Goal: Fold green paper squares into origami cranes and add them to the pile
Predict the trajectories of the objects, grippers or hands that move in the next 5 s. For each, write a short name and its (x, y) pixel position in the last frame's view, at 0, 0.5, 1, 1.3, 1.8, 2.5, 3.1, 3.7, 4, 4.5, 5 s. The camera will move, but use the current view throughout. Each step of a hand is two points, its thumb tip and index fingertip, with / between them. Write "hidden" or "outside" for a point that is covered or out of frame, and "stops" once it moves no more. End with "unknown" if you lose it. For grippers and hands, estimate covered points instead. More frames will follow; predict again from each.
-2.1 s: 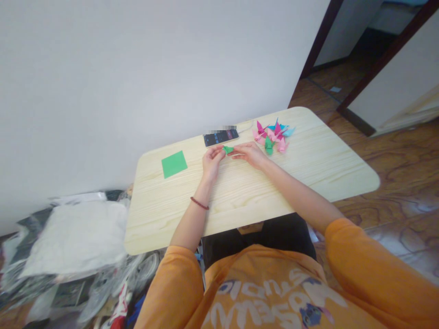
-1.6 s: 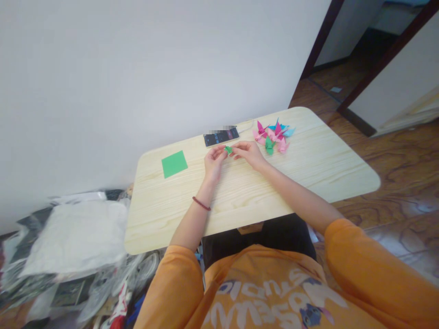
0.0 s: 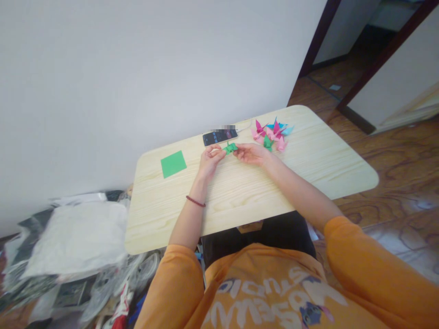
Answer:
green origami crane: (230, 148) (231, 148) (232, 147) (231, 154) (230, 158) (231, 158) (231, 160) (228, 158) stops
left hand: (227, 152)/(220, 149) (225, 150)/(217, 151) (226, 154)/(220, 145) (233, 162)/(231, 150) (231, 155)/(229, 156) (232, 157)/(231, 156) (233, 157)/(231, 159) (233, 155)/(231, 157) (232, 153)/(229, 155) (230, 151)/(227, 154) (229, 151)/(227, 152)
right hand: (235, 147)/(235, 145) (237, 145)/(236, 143) (240, 143)/(240, 142) (233, 148)/(235, 146) (232, 144)/(230, 142) (231, 151)/(230, 153) stops

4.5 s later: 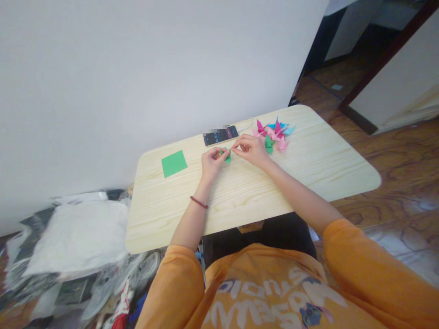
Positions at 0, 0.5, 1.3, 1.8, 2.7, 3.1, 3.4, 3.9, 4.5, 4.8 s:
green origami crane: (227, 157) (227, 157) (226, 158) (226, 157) (226, 157) (225, 158) (226, 157) (228, 157) (229, 146) (230, 149)
left hand: (231, 151)/(228, 154) (230, 150)/(228, 152) (230, 151)/(228, 154) (230, 152)/(229, 152) (230, 152)/(227, 153) (230, 151)/(227, 154) (229, 151)/(227, 152) (232, 153)/(222, 151) (228, 153)/(218, 147) (229, 153)/(222, 148)

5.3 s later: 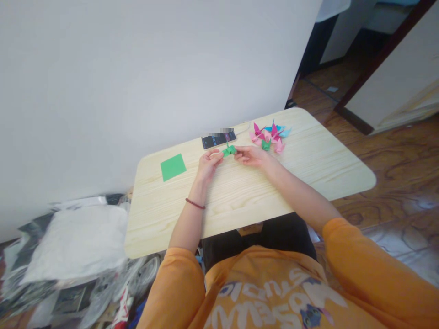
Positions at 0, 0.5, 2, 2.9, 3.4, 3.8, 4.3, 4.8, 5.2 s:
green origami crane: (229, 151) (228, 154) (254, 147) (259, 145) stops
green paper square: (173, 167) (173, 167) (173, 167) (173, 167) (173, 167) (175, 164) (181, 164) (206, 157) (223, 156)
left hand: (225, 153)/(218, 152) (222, 154)/(220, 156) (223, 154)/(221, 150) (223, 154)/(221, 150) (206, 155)/(205, 150) (192, 168)/(184, 159) (184, 168)/(185, 159) (206, 152)/(203, 152) (207, 144)/(212, 151)
right hand: (230, 148)/(237, 149) (232, 161)/(223, 150) (256, 144)/(253, 144) (263, 140)/(257, 137) (224, 154)/(219, 154) (214, 162)/(209, 160) (216, 162)/(211, 161) (212, 149)/(217, 150) (229, 150)/(231, 143)

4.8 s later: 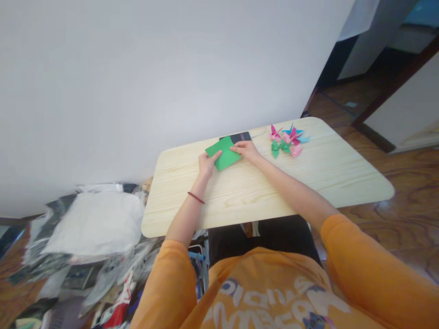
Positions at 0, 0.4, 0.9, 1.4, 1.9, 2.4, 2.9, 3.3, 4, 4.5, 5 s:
green paper square: (224, 154) (239, 155) (239, 154) (239, 153) (239, 150) (248, 152) (246, 150) (247, 152) (246, 157) stops
left hand: (222, 150)/(219, 151) (223, 143)/(227, 151) (231, 146)/(232, 151) (227, 144)/(232, 148) (230, 145)/(233, 148) (238, 148)/(241, 151) (244, 155)/(239, 154) (241, 152)/(238, 153) (240, 151)/(236, 150) stops
right hand: (229, 148)/(232, 149) (244, 151)/(246, 145) (246, 151)/(243, 150) (248, 159)/(242, 152) (246, 157)/(244, 153) (247, 149)/(250, 147) (246, 150)/(247, 140) (244, 153)/(245, 145) (242, 160)/(240, 151) stops

